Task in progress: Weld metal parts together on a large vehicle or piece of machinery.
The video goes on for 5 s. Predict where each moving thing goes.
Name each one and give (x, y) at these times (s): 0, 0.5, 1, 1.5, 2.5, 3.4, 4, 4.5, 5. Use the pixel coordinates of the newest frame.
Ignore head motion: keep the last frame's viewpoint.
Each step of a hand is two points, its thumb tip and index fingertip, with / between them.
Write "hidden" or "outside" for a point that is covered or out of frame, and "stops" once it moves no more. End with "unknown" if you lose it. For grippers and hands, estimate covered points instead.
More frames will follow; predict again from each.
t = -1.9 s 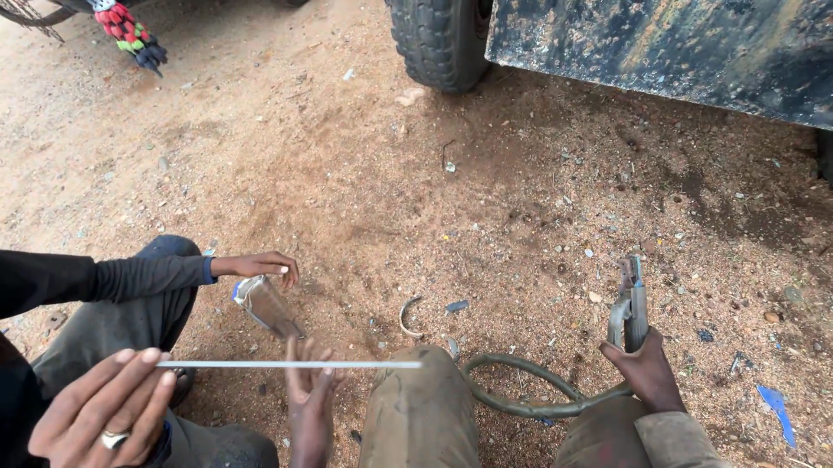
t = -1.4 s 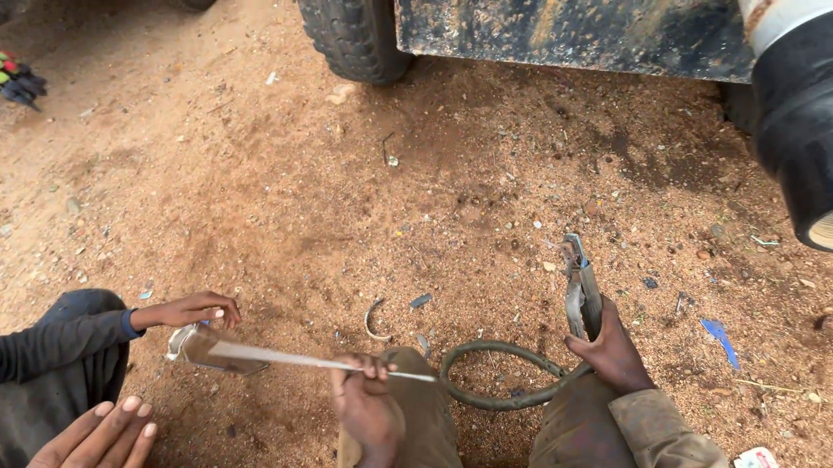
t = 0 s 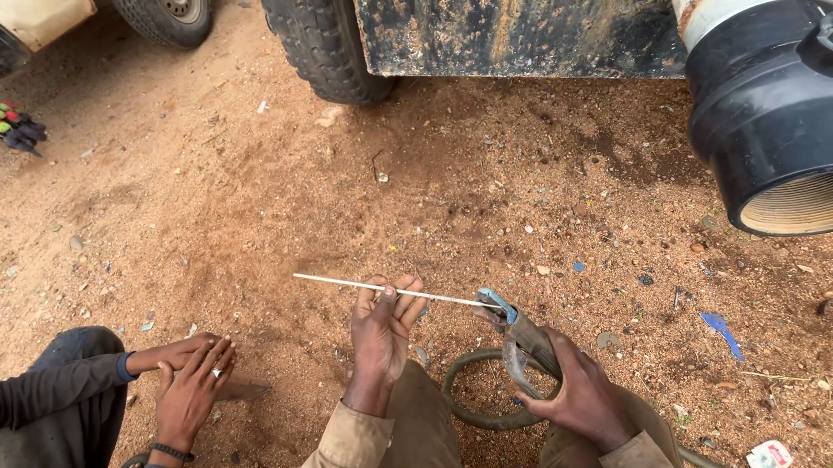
welding electrode holder with cable: (527, 341) (522, 349) (517, 332) (512, 281) (655, 121) (654, 118) (650, 95) (648, 87) (649, 73)
thin welding electrode rod: (396, 290) (394, 291) (387, 273) (377, 205) outside outside outside outside outside
left hand: (389, 287)/(388, 278) (386, 289)/(385, 272) (384, 273)/(383, 254) (368, 258)/(365, 237) (580, 193)/(598, 187) (565, 201)/(568, 175) (570, 178)/(592, 173) (567, 172)/(593, 176) (564, 165)/(587, 171)
right hand: (520, 399)/(543, 325) (507, 418)/(538, 333) (507, 395)/(522, 314) (506, 346)/(508, 269) (582, 213)/(691, 99) (579, 203)/(670, 96) (560, 199)/(672, 85) (566, 200)/(678, 72) (570, 191)/(687, 57)

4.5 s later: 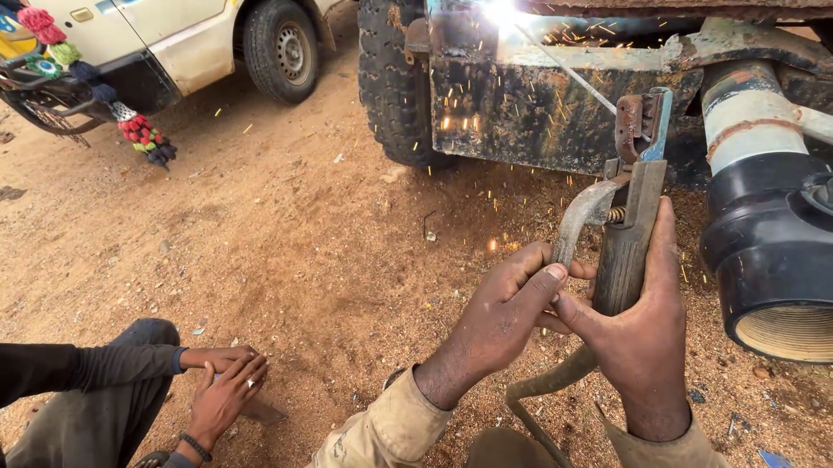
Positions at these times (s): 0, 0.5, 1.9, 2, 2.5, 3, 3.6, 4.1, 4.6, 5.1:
welding electrode holder with cable: (634, 208) (634, 198) (627, 185) (625, 182) (643, 200) (621, 213) (617, 193) (616, 190) (615, 188) (614, 181)
thin welding electrode rod: (566, 68) (569, 74) (561, 66) (561, 64) (552, 63) (539, 76) (545, 74) (543, 70) stops
left hand: (558, 264)/(586, 271) (558, 259)/(582, 266) (548, 246)/(570, 260) (546, 245)/(568, 259) (510, 250)/(521, 218) (540, 302)/(547, 266) (541, 273)/(564, 259) (537, 274)/(563, 266) (538, 271)/(562, 259) (537, 266)/(564, 256)
right hand: (559, 288)/(665, 199) (562, 281)/(669, 190) (543, 272)/(664, 175) (544, 268)/(661, 177) (565, 287)/(681, 180) (541, 299)/(659, 199) (538, 283)/(657, 178) (537, 280)/(657, 177) (535, 278)/(652, 178) (537, 272)/(653, 171)

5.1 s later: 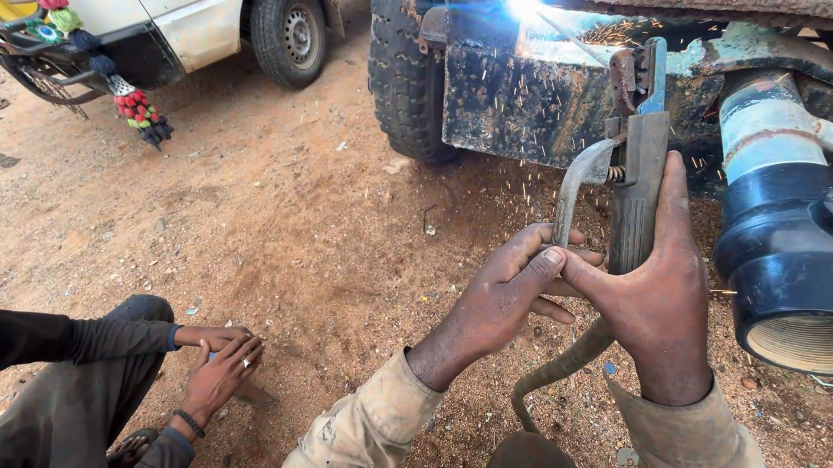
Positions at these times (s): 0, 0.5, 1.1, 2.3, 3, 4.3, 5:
welding electrode holder with cable: (639, 162) (639, 161) (634, 155) (627, 149) (625, 160) (622, 154) (618, 152)
left hand: (554, 247)/(579, 240) (555, 244)/(579, 240) (551, 236)/(575, 233) (543, 229)/(569, 221) (543, 235)/(566, 229) (541, 228)/(565, 221) (540, 226)/(563, 220)
right hand: (553, 253)/(680, 154) (555, 248)/(675, 158) (550, 242)/(675, 144) (545, 234)/(668, 138) (543, 240)/(662, 154) (543, 233)/(656, 151) (538, 232)/(657, 147)

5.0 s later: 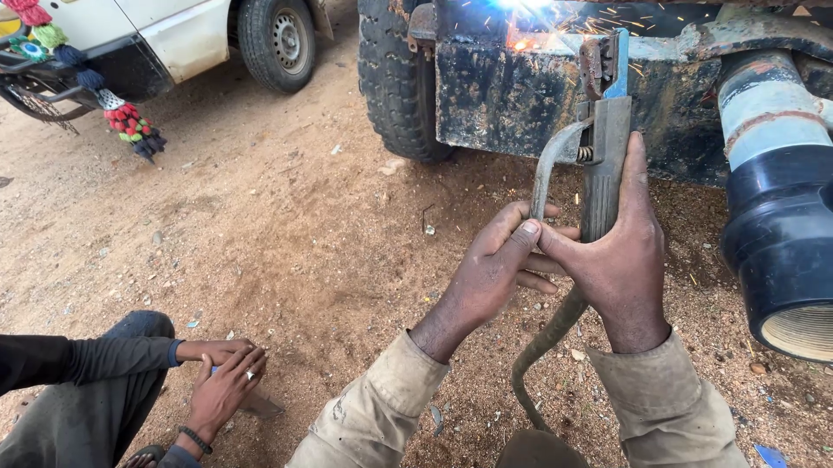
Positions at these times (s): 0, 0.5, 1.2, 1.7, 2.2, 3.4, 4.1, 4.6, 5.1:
welding electrode holder with cable: (605, 140) (605, 138) (602, 133) (602, 130) (607, 128) (599, 126) stops
left hand: (530, 220)/(554, 212) (529, 216)/(552, 208) (526, 211)/(551, 203) (527, 207)/(549, 200) (531, 208)/(553, 196) (525, 200)/(547, 193) (525, 198)/(547, 191) stops
right hand: (529, 226)/(644, 133) (531, 221)/(640, 133) (529, 217)/(639, 123) (528, 211)/(637, 123) (535, 205)/(641, 118) (527, 207)/(634, 119) (530, 203)/(634, 115) (527, 198)/(630, 114) (527, 196)/(628, 113)

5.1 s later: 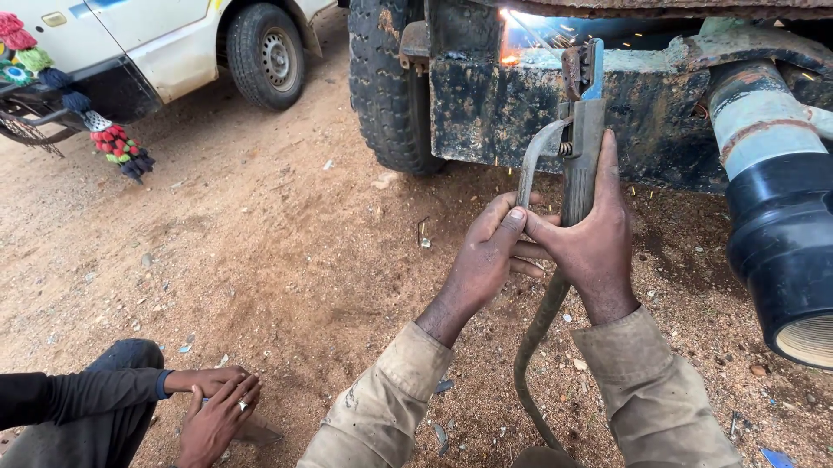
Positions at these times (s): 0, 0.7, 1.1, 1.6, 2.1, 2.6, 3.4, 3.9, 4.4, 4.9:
welding electrode holder with cable: (583, 138) (595, 133) (596, 127) (588, 125) (587, 125) (580, 126) (582, 122) (566, 126) (576, 123) (578, 117)
thin welding electrode rod: (535, 35) (541, 41) (540, 38) (534, 37) (537, 37) (534, 36) (551, 41) (524, 39) (531, 37) (535, 35)
left hand: (515, 209)/(535, 198) (532, 208)/(550, 198) (533, 204)/(549, 188) (526, 201)/(542, 186) (524, 200)/(539, 183) (518, 197)/(533, 185) (527, 281)/(513, 238) (567, 295)/(543, 229) (573, 299)/(552, 235) (573, 300)/(552, 236)
right hand: (519, 209)/(614, 125) (532, 206)/(625, 120) (536, 202)/(625, 117) (527, 202)/(620, 118) (524, 199)/(617, 119) (517, 200)/(613, 117) (515, 203)/(612, 120) (507, 197)/(595, 112) (524, 186)/(591, 114) (520, 185)/(597, 107)

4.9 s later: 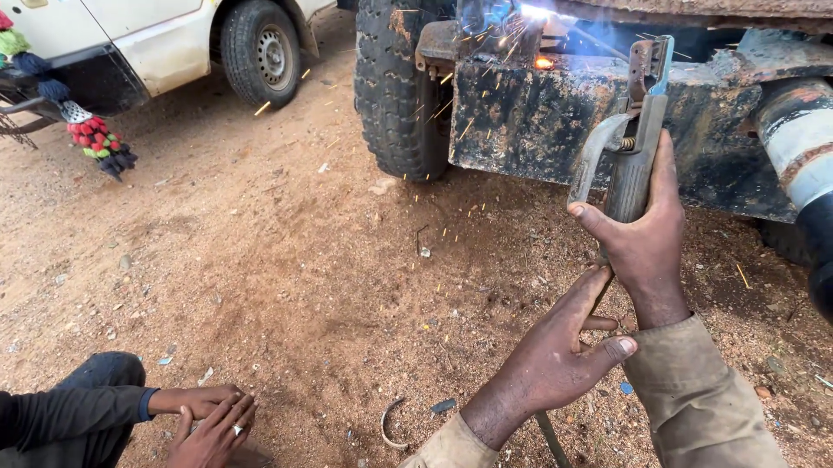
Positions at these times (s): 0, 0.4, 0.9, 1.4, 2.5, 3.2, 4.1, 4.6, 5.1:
welding electrode holder with cable: (640, 135) (641, 130) (632, 127) (626, 121) (575, 185) (519, 129) (517, 112) stops
thin welding electrode rod: (597, 42) (601, 44) (588, 40) (578, 36) (529, 85) hidden hidden hidden hidden
left hand: (637, 341)/(601, 264) (632, 344)/(601, 268) (635, 343)/(604, 267) (625, 338)/(599, 264) (581, 314)/(561, 248) (552, 271)/(525, 210) (551, 286)/(530, 217) (550, 279)/(535, 211) (550, 277)/(536, 211)
right hand: (569, 206)/(659, 125) (569, 202)/(658, 124) (561, 203)/(661, 120) (558, 203)/(659, 111) (562, 249)/(623, 168) (520, 196)/(548, 128) (522, 182)/(549, 112) (523, 176)/(551, 108) (524, 175)/(551, 106)

